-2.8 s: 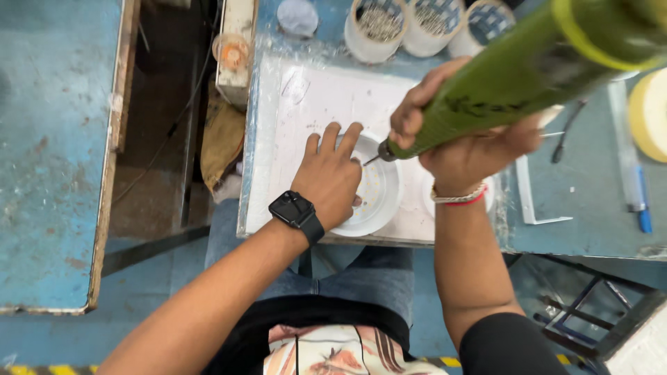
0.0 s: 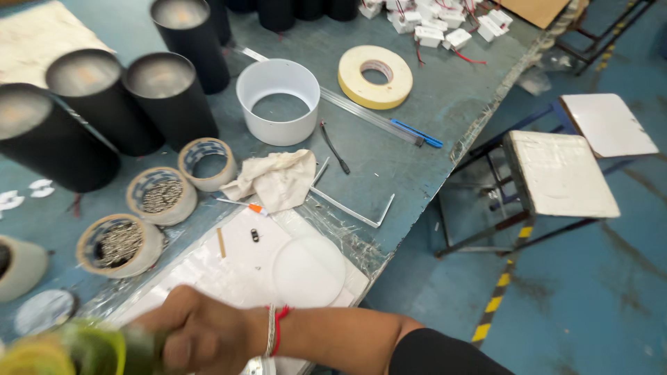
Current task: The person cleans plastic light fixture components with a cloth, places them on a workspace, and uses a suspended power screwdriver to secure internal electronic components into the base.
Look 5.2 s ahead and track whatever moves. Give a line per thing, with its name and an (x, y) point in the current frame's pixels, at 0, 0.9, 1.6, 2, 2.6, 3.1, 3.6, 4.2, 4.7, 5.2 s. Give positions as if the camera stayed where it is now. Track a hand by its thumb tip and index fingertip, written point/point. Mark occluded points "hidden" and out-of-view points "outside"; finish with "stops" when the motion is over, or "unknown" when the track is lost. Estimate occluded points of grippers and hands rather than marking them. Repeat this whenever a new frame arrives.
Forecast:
green electric screwdriver: (78, 354) (24, 338) outside outside stops
white cleaning cloth: (276, 179) (276, 179) (276, 179) (276, 179) (264, 190) (276, 354) outside outside (291, 310) outside
right hand: (157, 358)/(138, 352) (160, 300)/(127, 303) unknown

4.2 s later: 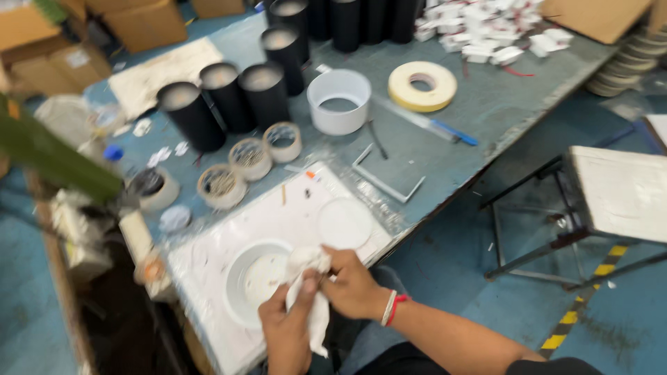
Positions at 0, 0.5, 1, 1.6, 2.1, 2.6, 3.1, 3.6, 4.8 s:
white round light housing: (266, 283) (254, 278) (256, 294) (234, 299) (210, 295) (260, 325) (228, 317) (242, 296) (234, 286)
white cleaning cloth: (310, 281) (316, 232) (238, 277) (250, 297) (261, 314) (235, 297) (263, 254) (286, 218) (291, 252)
left hand: (312, 283)/(315, 280) (231, 294)/(214, 289) (246, 287)/(231, 268) (252, 274)/(240, 264) (214, 292)/(202, 279) (247, 297)/(212, 260) (270, 306)/(259, 286) (268, 285)/(237, 250) (264, 293)/(234, 247)
right hand: (313, 273)/(310, 272) (312, 223)/(316, 206) (265, 288)/(250, 280) (266, 299)/(249, 283) (277, 296)/(271, 293) (254, 287)/(235, 274) (281, 272)/(278, 264) (279, 231)/(280, 218) (279, 264)/(279, 249)

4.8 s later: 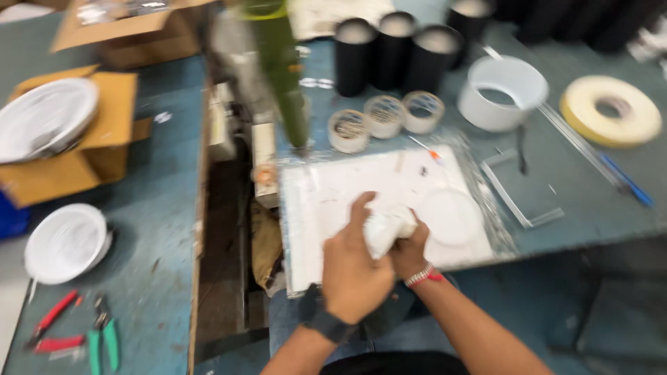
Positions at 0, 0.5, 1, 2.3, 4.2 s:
white round light housing: (377, 231) (400, 232) (342, 222) (355, 230) (328, 236)
white cleaning cloth: (398, 222) (398, 228) (409, 225) (354, 212) (421, 187)
left hand: (379, 249)/(371, 194) (384, 257)/(384, 223) (308, 222)/(291, 202) (328, 218)/(323, 205) (387, 267)/(406, 238)
right hand: (382, 227)/(387, 213) (374, 235)/(370, 233) (398, 245)/(399, 228) (363, 217)/(363, 204) (403, 213)/(408, 204)

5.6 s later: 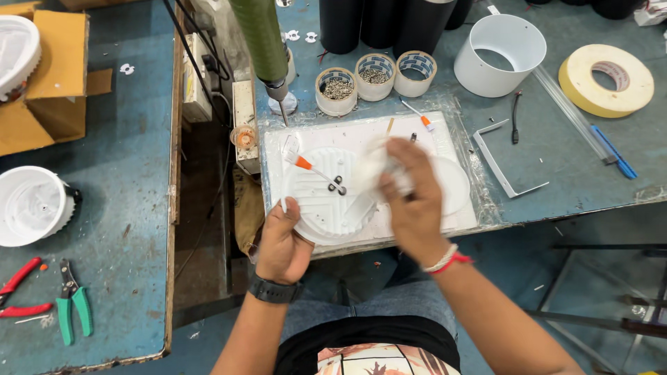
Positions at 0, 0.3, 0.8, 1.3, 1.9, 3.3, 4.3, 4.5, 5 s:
white round light housing: (328, 196) (325, 209) (322, 220) (327, 216) (322, 212) (326, 212) (337, 216) stops
white cleaning cloth: (375, 172) (326, 210) (537, 73) (554, 102) (412, 66) (418, 68) stops
black cylindrical light fixture: (423, 25) (423, 25) (423, 25) (423, 25) (423, 25) (449, 12) (599, 63) (600, 60) outside
left hand: (289, 199)/(309, 181) (299, 219)/(311, 204) (309, 198)/(320, 195) (295, 196)/(300, 190) (342, 236)/(300, 185) (340, 238)/(316, 202) (350, 240)/(325, 204) stops
right hand: (379, 180)/(386, 149) (352, 235)/(328, 213) (550, 83)/(568, 54) (565, 110)/(587, 92) (422, 60)/(424, 49) (460, 18)/(469, 26) (577, 114)/(549, 86) (578, 114)/(547, 86) (506, 26)/(498, 29)

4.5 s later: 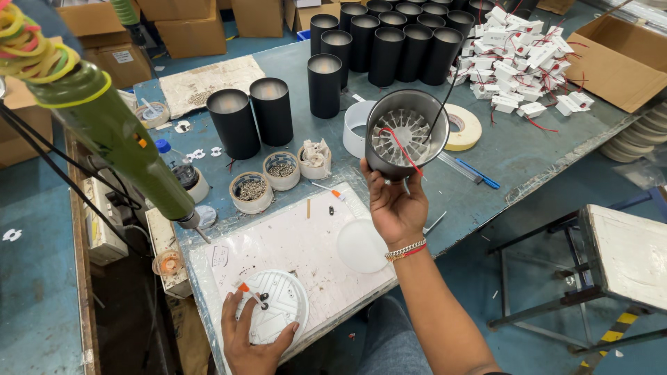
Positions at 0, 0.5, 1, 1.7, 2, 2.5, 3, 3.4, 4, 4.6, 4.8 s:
green electric screwdriver: (120, 144) (120, 144) (120, 144) (120, 144) (120, 144) (120, 144) (166, 224) (183, 225) (189, 229) (208, 222) (207, 223)
white round light housing: (272, 308) (268, 306) (273, 296) (255, 317) (251, 315) (249, 311) (256, 314) (256, 314) (259, 314) (257, 319) (256, 320)
black cylindrical light fixture: (406, 132) (331, 103) (292, 105) (192, 200) stops
left hand: (292, 328)/(257, 301) (291, 326)/(255, 303) (267, 302)/(262, 292) (279, 325)/(237, 298) (278, 326)/(231, 298) (278, 320)/(239, 309) (242, 308)/(238, 295) (243, 304)/(241, 296) stops
right hand: (419, 164)/(391, 151) (352, 116)/(349, 117) (297, 111)/(308, 105) (237, 300)/(230, 287) (245, 280)/(240, 275) (180, 223)/(171, 178) (174, 232)/(152, 196) (202, 227)/(163, 212) (205, 239)/(166, 225) (222, 234)/(180, 216) (216, 239)/(180, 223)

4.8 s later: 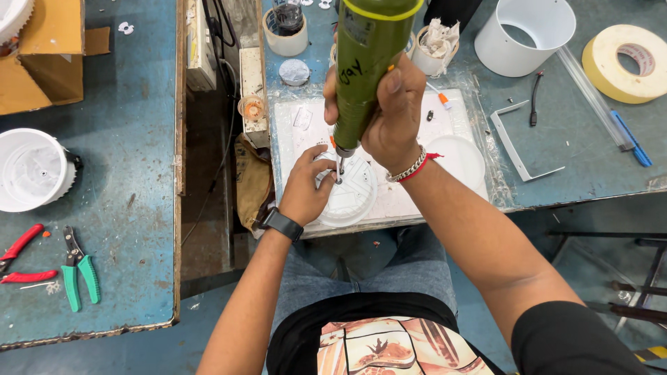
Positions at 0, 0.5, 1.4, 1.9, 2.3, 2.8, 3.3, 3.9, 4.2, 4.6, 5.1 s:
green electric screwdriver: (367, 65) (357, 65) (290, 13) (290, 13) (318, 29) (367, 56) (366, 61) (362, 67) (369, 68) stops
right hand: (398, 81)/(343, 52) (387, 77)/(342, 60) (340, 162)/(343, 149) (338, 157)/(341, 141) unknown

